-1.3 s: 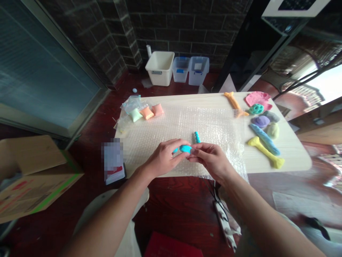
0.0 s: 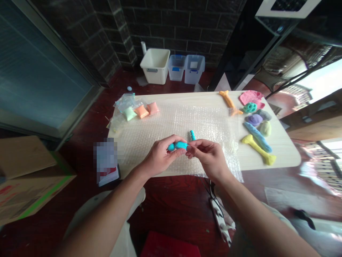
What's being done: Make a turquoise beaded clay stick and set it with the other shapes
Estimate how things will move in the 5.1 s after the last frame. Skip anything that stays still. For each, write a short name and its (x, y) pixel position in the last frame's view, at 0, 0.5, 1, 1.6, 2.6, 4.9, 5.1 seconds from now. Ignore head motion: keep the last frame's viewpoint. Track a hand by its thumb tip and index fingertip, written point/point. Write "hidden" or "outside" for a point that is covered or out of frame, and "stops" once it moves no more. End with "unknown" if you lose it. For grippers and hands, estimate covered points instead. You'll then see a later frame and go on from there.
turquoise clay lump: (181, 145) (179, 144) (179, 146) (174, 142) hidden (168, 142) (168, 142)
small turquoise clay ball: (171, 147) (168, 147) (170, 149) (166, 145) (172, 153) hidden (178, 158)
left hand: (186, 150)/(186, 146) (185, 146)/(184, 146) (187, 151)/(184, 147) (181, 145)/(177, 144) (171, 137)/(183, 144) (191, 152)/(201, 145) (171, 138)/(190, 141)
right hand: (187, 147)/(187, 147) (185, 153)/(184, 148) (186, 150)/(186, 148) (204, 134)/(204, 134) (178, 158)/(171, 150) (173, 176)/(167, 136) (173, 167)/(172, 130)

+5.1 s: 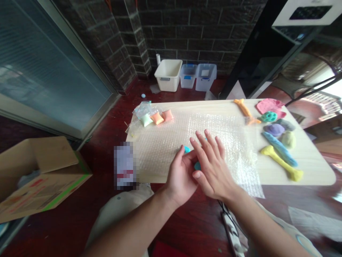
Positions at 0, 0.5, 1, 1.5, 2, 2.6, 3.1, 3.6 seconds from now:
small turquoise clay ball: (197, 166) (185, 155) (175, 147) (177, 149) (179, 151) (185, 150) (191, 149) (201, 155)
left hand: (189, 146)/(208, 149) (191, 145)/(183, 163) (174, 128)/(181, 135) (186, 153)/(188, 149) (191, 150)/(190, 150) (189, 151)/(188, 149) (191, 144)/(199, 139) (203, 154)/(209, 148)
right hand: (193, 175)/(192, 139) (224, 152)/(215, 135) (211, 147)/(205, 143) (193, 161)/(190, 150) (187, 167)/(191, 144) (190, 162)/(192, 141) (202, 156)/(200, 146) (198, 159)/(196, 153)

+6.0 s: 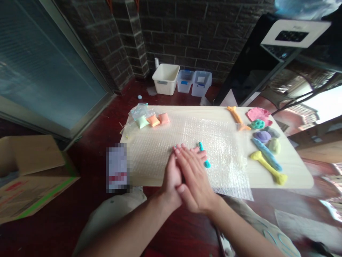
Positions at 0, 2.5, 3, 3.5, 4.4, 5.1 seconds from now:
turquoise beaded clay stick: (204, 155) (204, 155) (204, 155) (204, 155) (204, 155) (219, 137)
small turquoise clay ball: hidden hidden hidden hidden (182, 149) (198, 157)
left hand: (180, 145)/(200, 142) (169, 144)/(195, 143) (187, 153)/(198, 148) unknown
right hand: (178, 193)/(176, 151) (164, 206)/(164, 161) (174, 198)/(168, 159) (179, 195)/(168, 163) (205, 147)/(211, 152) (212, 146)/(210, 147)

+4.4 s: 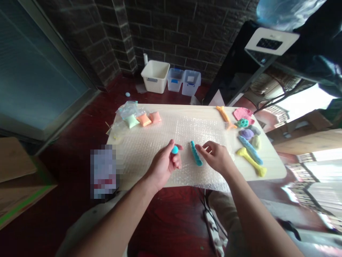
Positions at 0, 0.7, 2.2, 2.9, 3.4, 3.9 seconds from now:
turquoise beaded clay stick: (196, 153) (211, 137) (209, 137) (204, 138) (204, 138) (196, 148)
small turquoise clay ball: (175, 150) (191, 157) (195, 155) (195, 155) (196, 157) (188, 149)
left hand: (175, 138)/(181, 148) (197, 162)/(193, 155) (200, 161)/(198, 154) (200, 162)/(198, 155) (200, 163)/(198, 156) (186, 150)/(190, 143)
right hand: (196, 146)/(202, 151) (204, 145)/(202, 146) (203, 148)/(202, 150) (207, 144)/(202, 153) (202, 150)/(199, 150) (199, 159)/(201, 160)

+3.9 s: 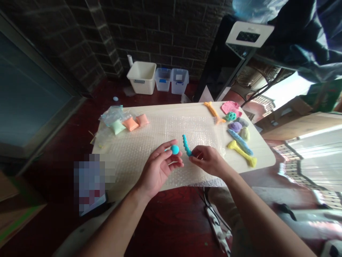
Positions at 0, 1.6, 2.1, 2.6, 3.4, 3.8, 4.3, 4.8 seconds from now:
turquoise beaded clay stick: (186, 146) (192, 152) stops
small turquoise clay ball: (175, 149) hidden hidden hidden hidden (182, 159) stops
right hand: (190, 158)/(193, 159) (173, 189)/(172, 149) (154, 197)/(148, 152) (156, 204)/(147, 161) (223, 139)/(210, 136) (218, 141)/(207, 140) (218, 143)/(206, 143) (216, 143)/(205, 143)

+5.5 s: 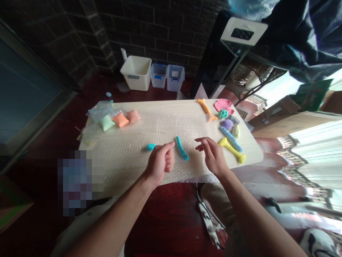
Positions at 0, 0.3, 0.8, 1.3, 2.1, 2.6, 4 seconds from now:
small turquoise clay ball: (172, 153) (174, 153) (173, 157) (174, 157) (176, 157) (185, 153) (196, 153)
left hand: (176, 141)/(163, 159) (181, 143)/(182, 150) (182, 141)/(179, 157) (169, 140)/(162, 157) (172, 140)/(186, 147) (185, 148)/(188, 153) (179, 150)/(187, 157)
right hand: (203, 140)/(194, 142) (202, 140)/(194, 142) (201, 140)/(194, 143) (200, 140)/(193, 145) (177, 166)/(173, 148) (182, 159)/(180, 147) (194, 145)/(193, 144)

